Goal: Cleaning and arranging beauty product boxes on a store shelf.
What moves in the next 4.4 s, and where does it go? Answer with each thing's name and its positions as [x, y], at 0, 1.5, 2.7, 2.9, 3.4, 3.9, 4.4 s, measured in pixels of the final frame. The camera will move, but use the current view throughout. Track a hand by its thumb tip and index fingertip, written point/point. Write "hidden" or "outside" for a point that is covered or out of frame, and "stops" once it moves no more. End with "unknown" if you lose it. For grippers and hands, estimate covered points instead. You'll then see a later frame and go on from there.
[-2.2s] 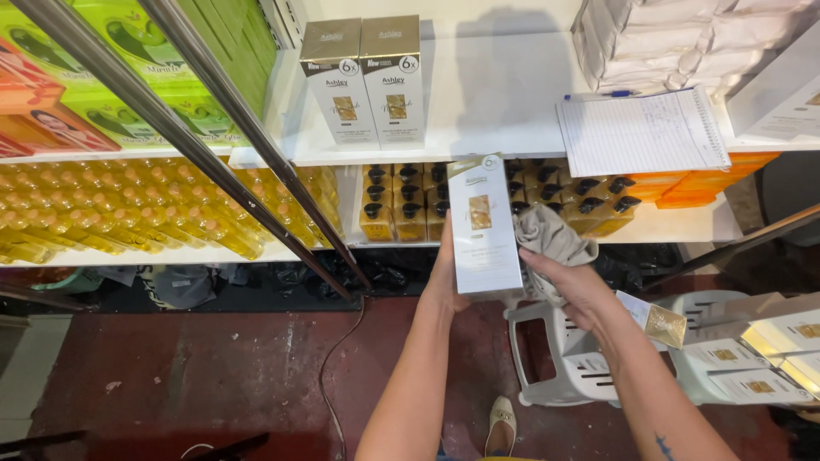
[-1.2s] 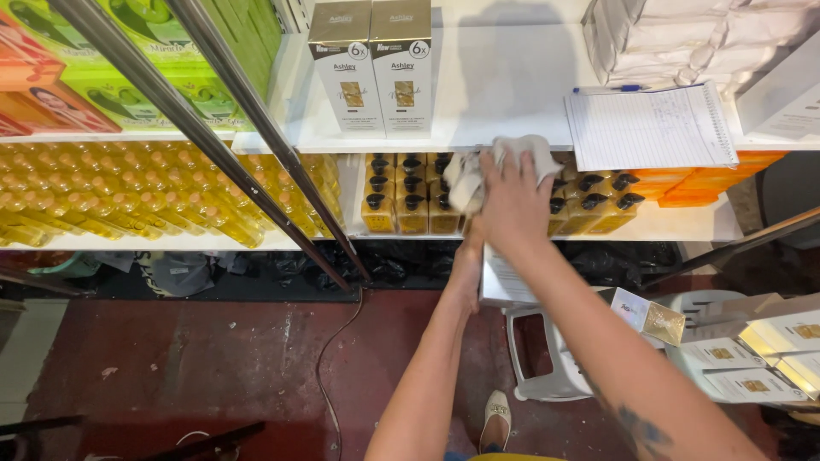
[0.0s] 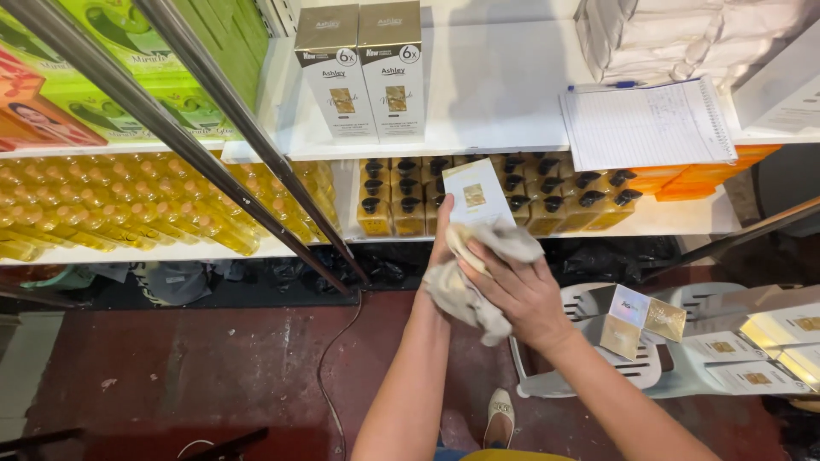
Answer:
grey cleaning cloth: [477, 275] [470, 191] [503, 266] [502, 244] [509, 216] [485, 166] [469, 143]
white and gold Ashley box: [480, 211] [482, 251] [467, 213] [472, 206] [487, 159] [462, 101] [447, 92]
left hand: [445, 196]/[489, 199] [447, 228]/[474, 242] [438, 198]/[470, 204] [442, 197]/[469, 204] [479, 175]/[444, 137] [453, 135]/[434, 116] [406, 94]/[368, 60]
right hand: [482, 291]/[465, 260] [454, 226]/[475, 176] [501, 283]/[503, 266] [500, 258]/[500, 251] [506, 235]/[509, 147] [486, 183]/[492, 87] [469, 165]/[472, 79]

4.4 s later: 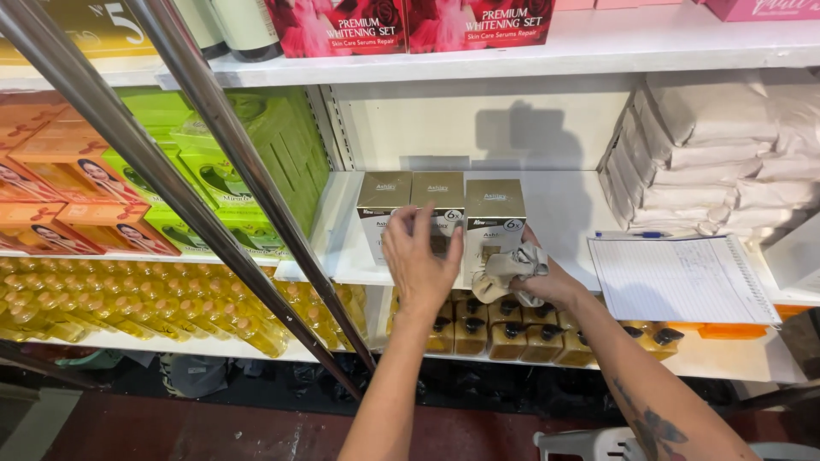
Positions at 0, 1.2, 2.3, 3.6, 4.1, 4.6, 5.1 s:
grey cleaning cloth: [509, 269] [656, 360] outside outside outside [632, 452] [536, 448]
white and gold Ashley box: hidden hidden outside outside outside outside [519, 455]
left hand: [459, 233]/[430, 204] [553, 334]/[547, 288] outside outside/[735, 454] outside outside [484, 445]/[512, 454]
right hand: [509, 289]/[512, 216] [641, 377]/[669, 317] outside outside outside/[805, 436] outside/[616, 420] outside/[534, 427]

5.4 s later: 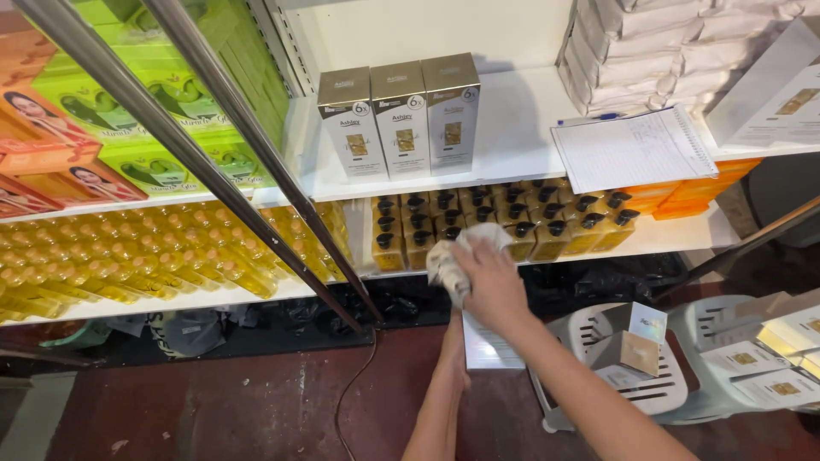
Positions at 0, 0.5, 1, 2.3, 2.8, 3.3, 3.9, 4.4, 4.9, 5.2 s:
grey cleaning cloth: [461, 259] [474, 345] [477, 313] [569, 326] [494, 241] [513, 317] [548, 340] [583, 315] [574, 219] [570, 309]
white and gold Ashley box: [491, 314] [456, 287] [485, 273] [477, 290] [515, 302] [520, 279] [535, 283] [544, 274] [545, 286] [527, 271]
left hand: [456, 303]/[484, 314] [424, 282]/[464, 282] [460, 288]/[495, 278] [443, 289]/[477, 281] [477, 289]/[506, 294] [492, 297]/[514, 292] [496, 279]/[543, 281] [526, 272]/[559, 272] [522, 284]/[555, 282] [512, 273]/[511, 271]
right hand: [458, 286]/[453, 244] [539, 371]/[490, 332] [493, 347]/[461, 293] [567, 335]/[566, 287] [500, 260]/[489, 221] [513, 333]/[494, 292] [577, 375]/[543, 313] [582, 310]/[584, 265] [565, 219]/[542, 220] [556, 301]/[535, 302]

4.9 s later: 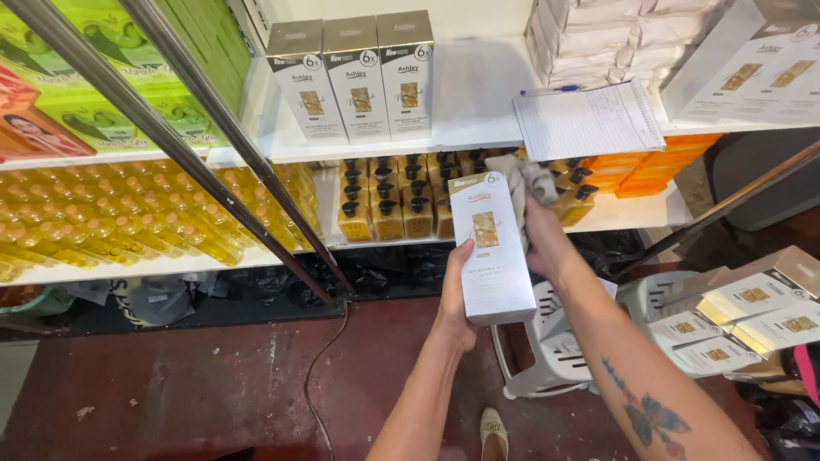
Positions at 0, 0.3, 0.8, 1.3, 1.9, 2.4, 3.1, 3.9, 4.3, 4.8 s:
grey cleaning cloth: [528, 183] [520, 274] [526, 306] [534, 246] [459, 182] [443, 284] [521, 249] [494, 207] [508, 250] [524, 235]
white and gold Ashley box: [491, 247] [476, 232] [505, 235] [473, 239] [487, 251] [441, 227] [446, 229] [455, 234] [452, 223] [469, 215]
left hand: [466, 243]/[502, 244] [458, 233]/[462, 234] [485, 233]/[491, 239] [436, 227]/[479, 250] [449, 226]/[474, 238] [412, 229]/[454, 226] [403, 221]/[463, 216] [416, 219]/[464, 218] [452, 211]/[435, 218] [431, 212]/[468, 215]
right hand: [519, 182]/[497, 184] [507, 266]/[488, 268] [528, 256]/[500, 257] [509, 247]/[508, 247] [465, 204]/[462, 158] [470, 310]/[438, 270] [526, 277]/[528, 232] [486, 214]/[482, 206] [494, 216]/[473, 227] [505, 219]/[480, 224]

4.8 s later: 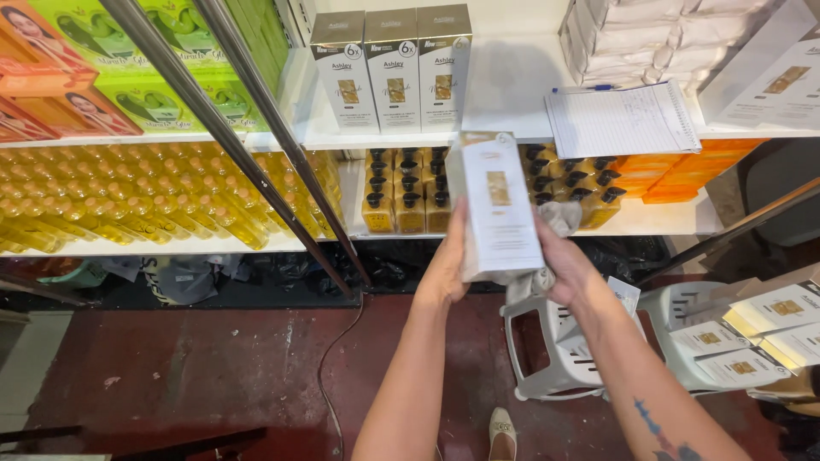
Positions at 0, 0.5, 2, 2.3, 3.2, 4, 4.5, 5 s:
grey cleaning cloth: [551, 230] [474, 237] [554, 177] [507, 188] [557, 178] [601, 85] [609, 109] [606, 108]
white and gold Ashley box: [496, 207] [476, 204] [504, 223] [498, 234] [517, 186] [543, 76] [532, 76] [519, 72]
white and gold Ashley box: [345, 77] [345, 77] [345, 77] [345, 77] [345, 77] [345, 77] [345, 77] [361, 82]
left hand: [458, 202]/[494, 208] [447, 236]/[488, 224] [457, 212]/[514, 224] [459, 203]/[490, 205] [491, 167]/[491, 161] [549, 86]/[498, 66] [536, 98]/[494, 84] [427, 113]/[348, 86]
right hand: [533, 212]/[506, 217] [471, 263]/[490, 205] [572, 151]/[542, 156] [523, 200]/[510, 211] [550, 208]/[532, 208] [563, 98]/[586, 60] [537, 118]/[559, 57] [503, 105]/[536, 62]

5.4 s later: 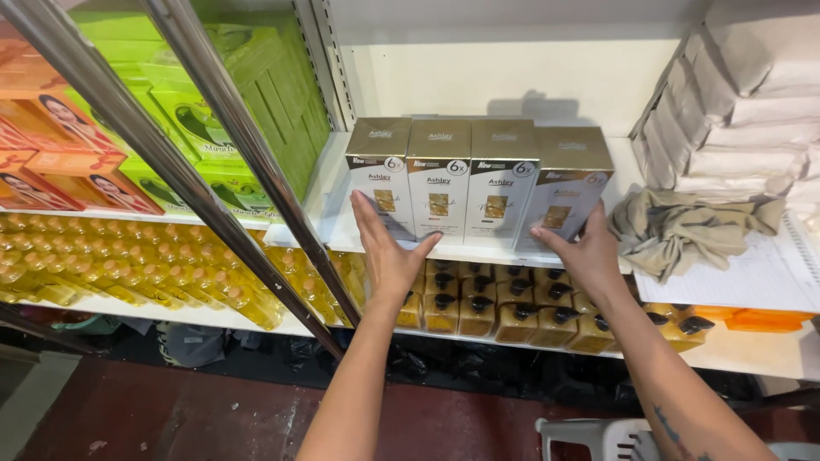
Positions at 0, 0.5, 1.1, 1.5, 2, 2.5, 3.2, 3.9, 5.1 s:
white and gold Ashley box: [498, 187] [467, 178] [435, 172] [424, 150] [418, 130] [411, 116] [405, 102] [399, 96] [396, 99]
white and gold Ashley box: [564, 195] [523, 188] [476, 185] [471, 156] [461, 134] [450, 120] [446, 103] [438, 96] [440, 99]
white and gold Ashley box: [382, 182] [353, 167] [332, 158] [323, 141] [325, 122] [325, 112] [321, 103] [318, 97] [309, 102]
white and gold Ashley box: [438, 184] [411, 172] [386, 162] [376, 144] [373, 125] [370, 113] [365, 102] [360, 95] [352, 100]
left hand: [440, 236]/[354, 191] [410, 221]/[320, 180] [386, 212]/[300, 176] [380, 192]/[308, 164] [379, 169]/[314, 140] [377, 152]/[315, 127] [374, 141]/[314, 118] [372, 136]/[314, 112] [453, 189]/[434, 145]
right hand: [535, 232]/[575, 198] [500, 223]/[552, 186] [441, 223]/[533, 197] [441, 199]/[519, 167] [436, 174]/[506, 141] [430, 157]/[493, 122] [425, 144]/[486, 105] [420, 138]/[473, 97] [468, 187]/[487, 143]

